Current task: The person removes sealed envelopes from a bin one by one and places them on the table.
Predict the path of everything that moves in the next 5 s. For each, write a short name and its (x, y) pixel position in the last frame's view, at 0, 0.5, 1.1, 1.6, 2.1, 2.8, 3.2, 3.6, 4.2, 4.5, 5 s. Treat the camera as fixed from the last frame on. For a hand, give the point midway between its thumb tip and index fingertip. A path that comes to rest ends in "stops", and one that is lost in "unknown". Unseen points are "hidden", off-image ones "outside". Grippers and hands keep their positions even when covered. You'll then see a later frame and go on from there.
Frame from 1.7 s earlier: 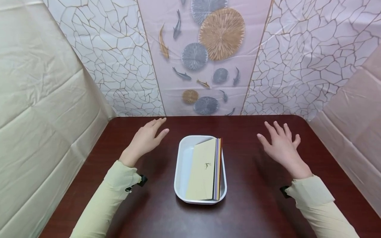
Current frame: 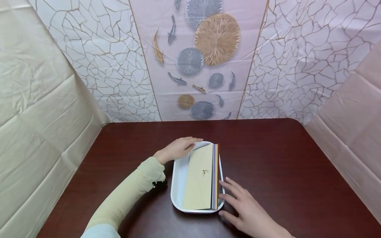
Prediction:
white plastic bin: (198, 178) (195, 179) (197, 178) (195, 175) (193, 173) (189, 174) (188, 177) (187, 178) (185, 178) (173, 174) (152, 169)
cream envelope: (199, 178) (197, 179) (198, 178) (197, 174) (194, 171) (190, 171) (189, 173) (188, 174) (185, 174) (174, 170) (153, 165)
left hand: (202, 143) (202, 143) (199, 143) (190, 141) (178, 143) (163, 152) (160, 160) (158, 161) (157, 160) (146, 158) (126, 156)
right hand: (221, 204) (213, 212) (217, 207) (221, 197) (226, 179) (223, 165) (221, 162) (221, 161) (221, 166) (208, 163) (187, 156)

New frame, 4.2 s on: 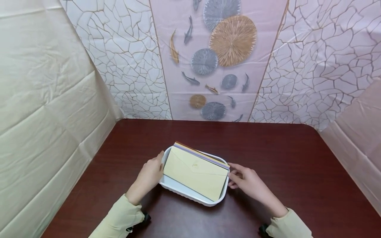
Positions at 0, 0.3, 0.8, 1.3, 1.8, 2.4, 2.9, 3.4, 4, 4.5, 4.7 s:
white plastic bin: (194, 177) (183, 172) (162, 166) (151, 162) stops
cream envelope: (195, 173) (184, 168) (164, 162) (152, 158) (151, 157) stops
left hand: (167, 157) (156, 155) (138, 151) (127, 150) stops
right hand: (231, 168) (218, 163) (197, 155) (185, 150) (183, 149) (183, 146) (181, 144) (178, 150) (177, 150) (171, 152) (169, 153)

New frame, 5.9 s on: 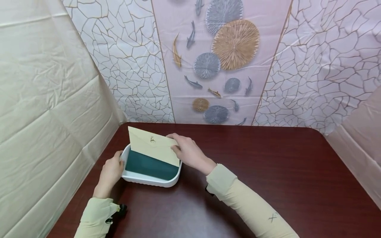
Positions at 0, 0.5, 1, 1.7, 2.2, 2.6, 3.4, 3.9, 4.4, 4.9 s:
cream envelope: (154, 146) (162, 129) (173, 125) (176, 137) (177, 141) stops
right hand: (173, 141) (182, 124) (193, 119) (194, 129) (197, 134) (199, 134) (199, 139) (198, 139) (202, 138) (188, 132)

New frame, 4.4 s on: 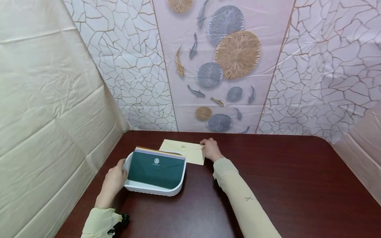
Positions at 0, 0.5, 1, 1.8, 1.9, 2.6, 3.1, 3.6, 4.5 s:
right hand: (205, 145) (191, 140) (174, 145) (169, 157) (169, 156) (168, 158) (166, 159) (161, 162) (160, 161)

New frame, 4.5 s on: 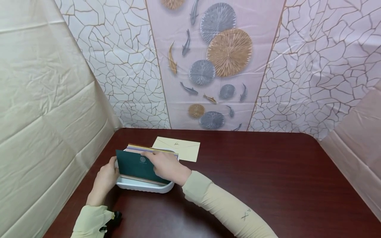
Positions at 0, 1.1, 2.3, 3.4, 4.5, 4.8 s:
dark green envelope: (143, 167) (174, 138) (219, 143) (219, 147) (215, 149) (216, 149)
right hand: (153, 158) (185, 133) (227, 137) (232, 145) (227, 153) (227, 152)

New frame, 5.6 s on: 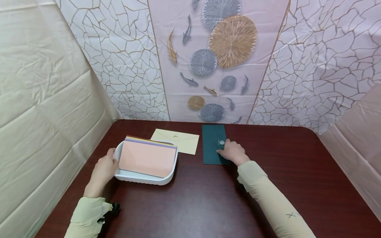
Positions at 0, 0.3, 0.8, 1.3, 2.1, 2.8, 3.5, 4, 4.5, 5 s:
right hand: (227, 146) (226, 142) (202, 135) (178, 142) (170, 152) (167, 152) (167, 152) (164, 152) (161, 161) (158, 158)

